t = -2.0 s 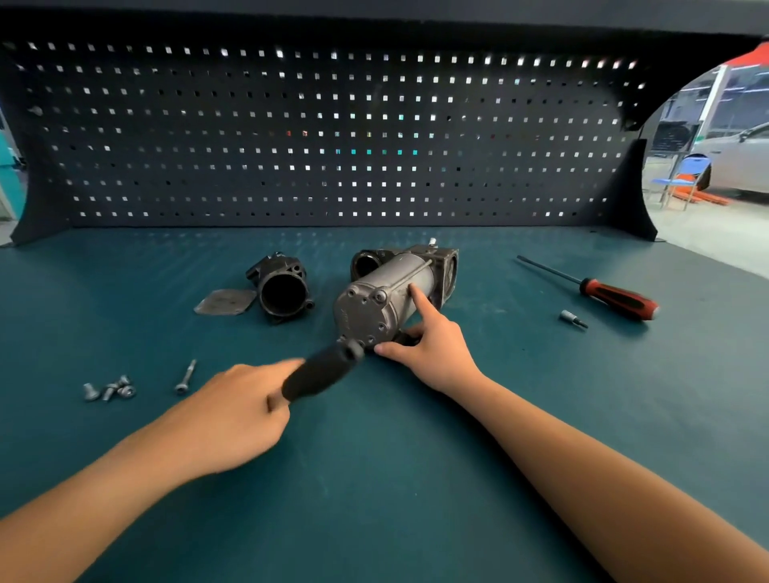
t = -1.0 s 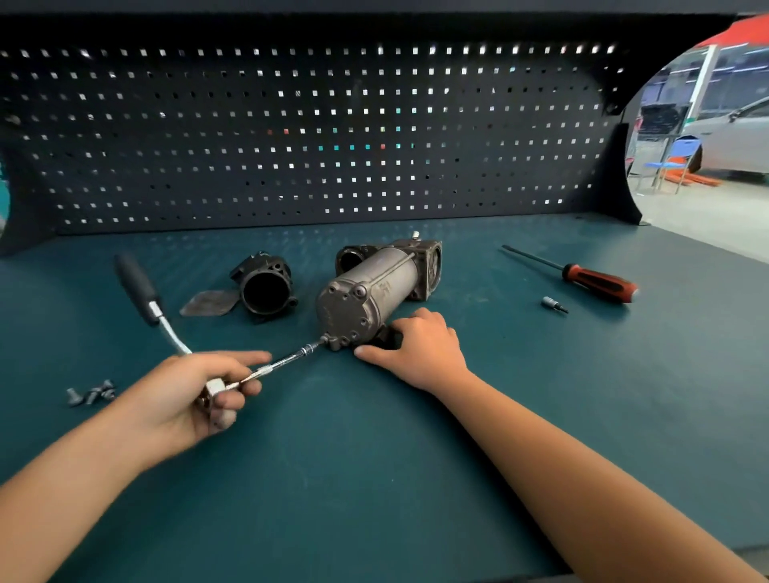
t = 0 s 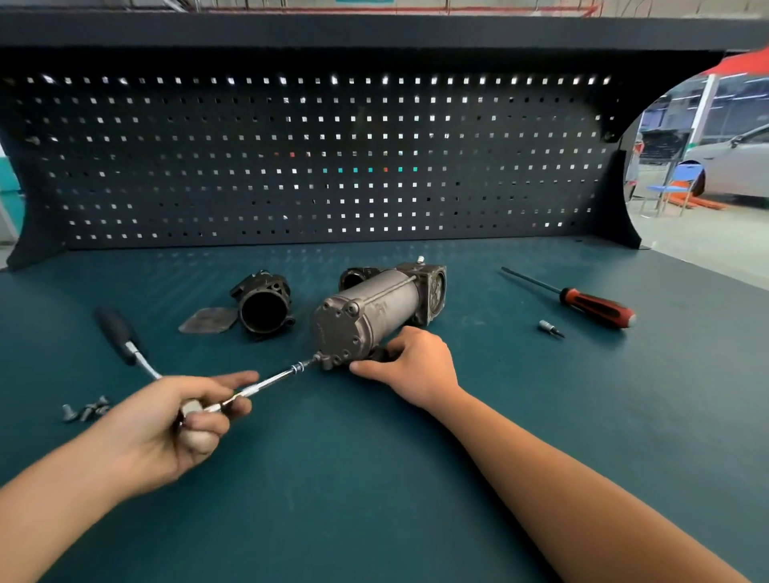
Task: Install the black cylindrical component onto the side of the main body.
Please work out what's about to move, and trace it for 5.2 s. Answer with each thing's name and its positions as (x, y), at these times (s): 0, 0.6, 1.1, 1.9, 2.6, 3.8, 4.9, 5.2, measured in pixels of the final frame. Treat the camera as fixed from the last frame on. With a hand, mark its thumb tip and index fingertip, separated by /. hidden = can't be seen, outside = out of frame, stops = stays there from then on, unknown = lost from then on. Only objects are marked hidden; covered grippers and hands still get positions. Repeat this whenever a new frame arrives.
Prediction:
ratchet wrench with black handle: (149, 368) (226, 406) (207, 447) (100, 342) (144, 366) (225, 440) (258, 459) (257, 455)
grey metal compressor body: (379, 310) (377, 307) (379, 304) (380, 313) (379, 307) (384, 318) (418, 312) (418, 311)
left hand: (234, 401)/(262, 376) (235, 386)/(238, 410) (163, 474)/(229, 438) (186, 363)/(216, 351) (228, 376)/(252, 368) (247, 433)/(233, 366) (245, 464)/(257, 445) (91, 419)/(72, 361)
right hand: (347, 364)/(390, 371) (344, 347)/(389, 368) (343, 344)/(391, 366) (353, 342)/(410, 363) (349, 320)/(358, 322) (332, 308)/(347, 326) (430, 291)/(433, 274) (433, 291)/(434, 277)

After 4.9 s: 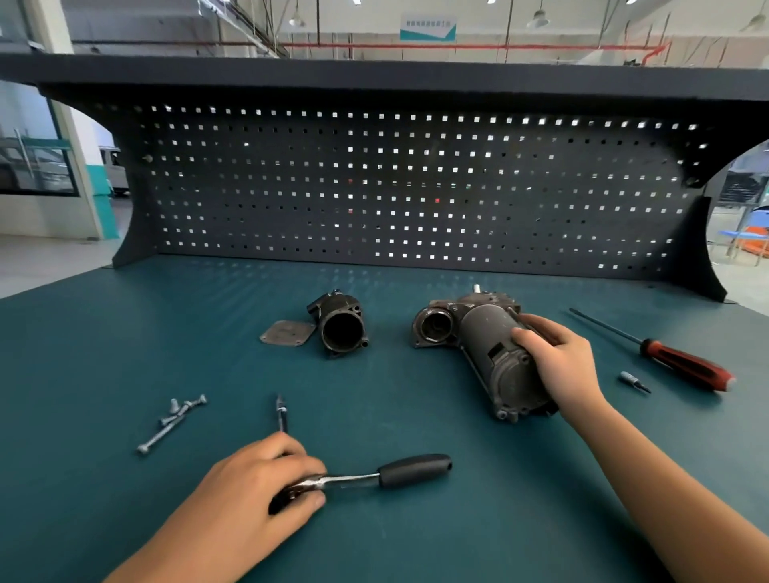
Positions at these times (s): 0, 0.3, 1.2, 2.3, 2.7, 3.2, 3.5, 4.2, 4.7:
black cylindrical component: (340, 323) (340, 323) (340, 323) (377, 336) (391, 340) (409, 361) (407, 362) (336, 328) (336, 328)
left hand: (337, 483)/(347, 465) (208, 418)/(193, 362) (257, 367)/(261, 354) (339, 314)/(332, 316) (361, 319)/(351, 340) (365, 333)/(363, 312) (374, 360)/(377, 332) (332, 312)/(298, 266) (531, 405)/(466, 332)
right hand: (511, 329)/(513, 313) (513, 330)/(513, 316) (515, 329)/(513, 325) (513, 329)/(511, 327) (513, 328)/(511, 329) (509, 328)/(526, 314) (469, 366)/(515, 290) (490, 354)/(515, 309) (547, 342)/(553, 365)

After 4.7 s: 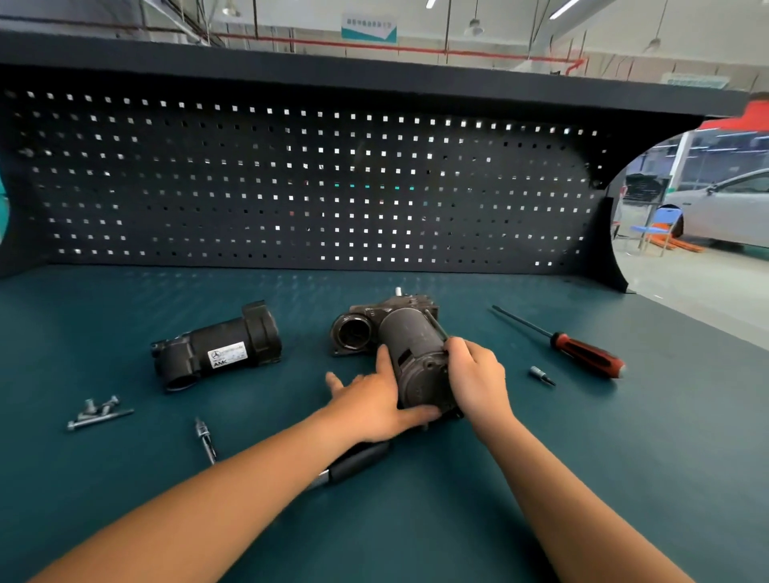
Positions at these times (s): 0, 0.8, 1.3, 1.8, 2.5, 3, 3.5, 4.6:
ratchet wrench with black handle: (322, 477) (322, 477) (322, 477) (322, 477) (322, 477) (215, 493) (116, 484) (116, 484)
grey metal compressor body: (408, 346) (404, 347) (409, 333) (426, 331) (434, 333) (431, 333) (380, 342) (363, 354)
left hand: (440, 409)/(382, 337) (416, 397)/(381, 327) (408, 368)/(400, 311) (412, 371)/(427, 327) (394, 388)/(375, 361) (273, 493)/(299, 467) (393, 390)/(378, 325) (368, 390)/(336, 368)
right hand: (454, 345)/(458, 368) (441, 342)/(438, 360) (452, 346)/(456, 357) (446, 319)/(449, 312) (405, 338)/(408, 322) (406, 333)/(407, 332) (359, 370)/(352, 357) (346, 380)/(375, 339)

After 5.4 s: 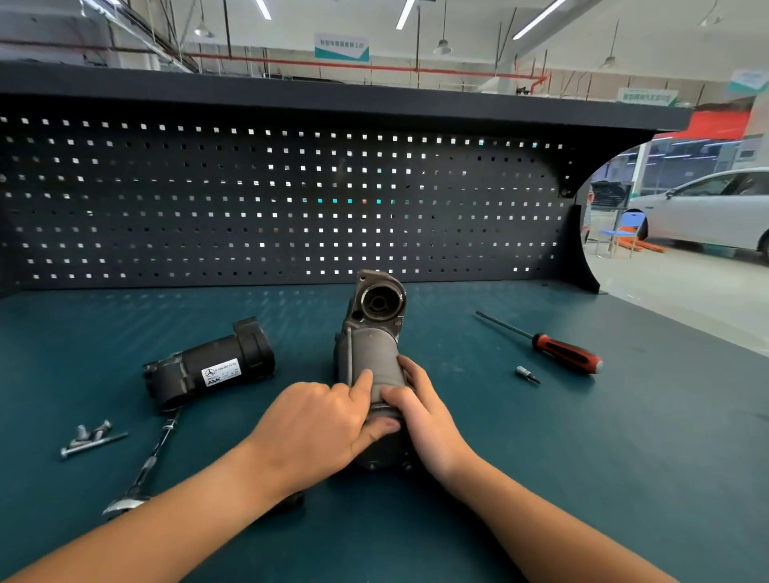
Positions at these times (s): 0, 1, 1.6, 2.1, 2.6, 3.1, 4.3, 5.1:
grey metal compressor body: (373, 363) (398, 343) (418, 345) (423, 350) (365, 355) (346, 382) (341, 413) (343, 364)
black cylindrical component: (210, 364) (210, 364) (210, 364) (210, 364) (210, 364) (222, 358) (370, 294) (448, 386)
left hand: (405, 402)/(357, 379) (438, 386)/(401, 397) (487, 378)/(498, 339) (488, 413)/(473, 387) (416, 415)/(394, 399) (233, 371)/(204, 321) (384, 301)/(407, 335) (374, 417)/(355, 403)
right hand: (380, 388)/(386, 349) (442, 353)/(430, 397) (490, 350)/(476, 400) (464, 358)/(444, 376) (395, 371)/(368, 386) (373, 364)/(350, 401) (360, 376)/(406, 313) (431, 432)/(461, 375)

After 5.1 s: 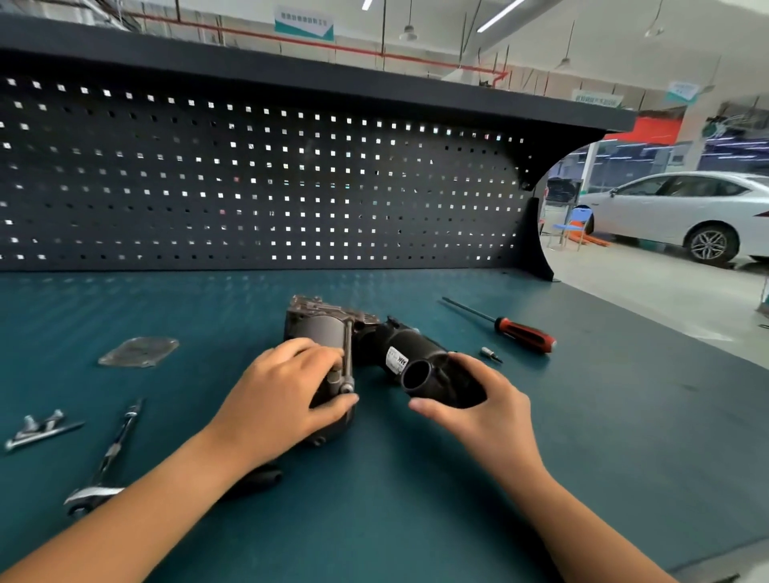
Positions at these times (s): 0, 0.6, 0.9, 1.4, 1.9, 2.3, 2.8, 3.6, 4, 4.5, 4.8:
black cylindrical component: (423, 363) (386, 373) (374, 365) (382, 372) (387, 370) (387, 376) (411, 371) (450, 388) (429, 379) (374, 379) (371, 375)
left hand: (352, 394)/(332, 382) (357, 382)/(304, 381) (334, 364)/(290, 370) (359, 384)/(309, 367) (364, 372)/(310, 360) (359, 374)/(312, 355) (362, 375)/(312, 359) (366, 378)/(315, 361) (358, 374)/(305, 361) stops
right hand: (406, 407)/(434, 353) (372, 415)/(387, 361) (357, 415)/(374, 357) (363, 417)/(376, 355) (366, 430)/(394, 343) (367, 433)/(399, 345) (436, 391)/(456, 396) (469, 378)/(477, 342) (419, 398)/(428, 355) (361, 347)/(384, 333) (348, 351)/(366, 343)

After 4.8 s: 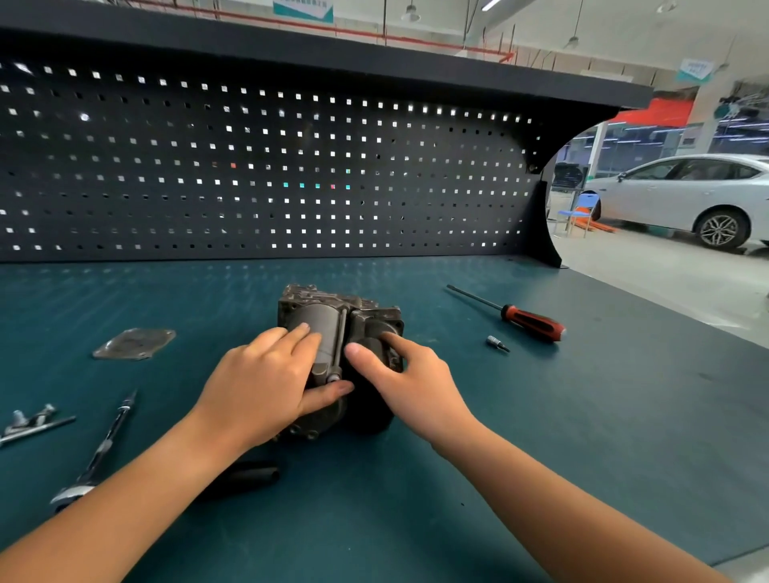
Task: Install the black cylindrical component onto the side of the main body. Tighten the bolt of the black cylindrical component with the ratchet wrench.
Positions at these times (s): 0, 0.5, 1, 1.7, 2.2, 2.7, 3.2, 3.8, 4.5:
grey metal compressor body: (316, 344) (315, 344) (310, 350) (310, 361) stops
long silver bolt: (36, 430) (36, 430) (36, 430) (28, 433) (69, 404) (105, 379) (247, 302) (406, 329) hidden
left hand: (355, 363)/(306, 349) (353, 361)/(305, 350) (329, 366)/(330, 324) (23, 448)/(11, 447) unknown
right hand: (347, 342)/(368, 333) (351, 382)/(380, 322) (353, 403)/(376, 328) (367, 417)/(377, 332) (367, 412)/(382, 329) (367, 409)/(384, 328) (373, 409)/(385, 335) (366, 402)/(386, 335) (367, 398)/(388, 330)

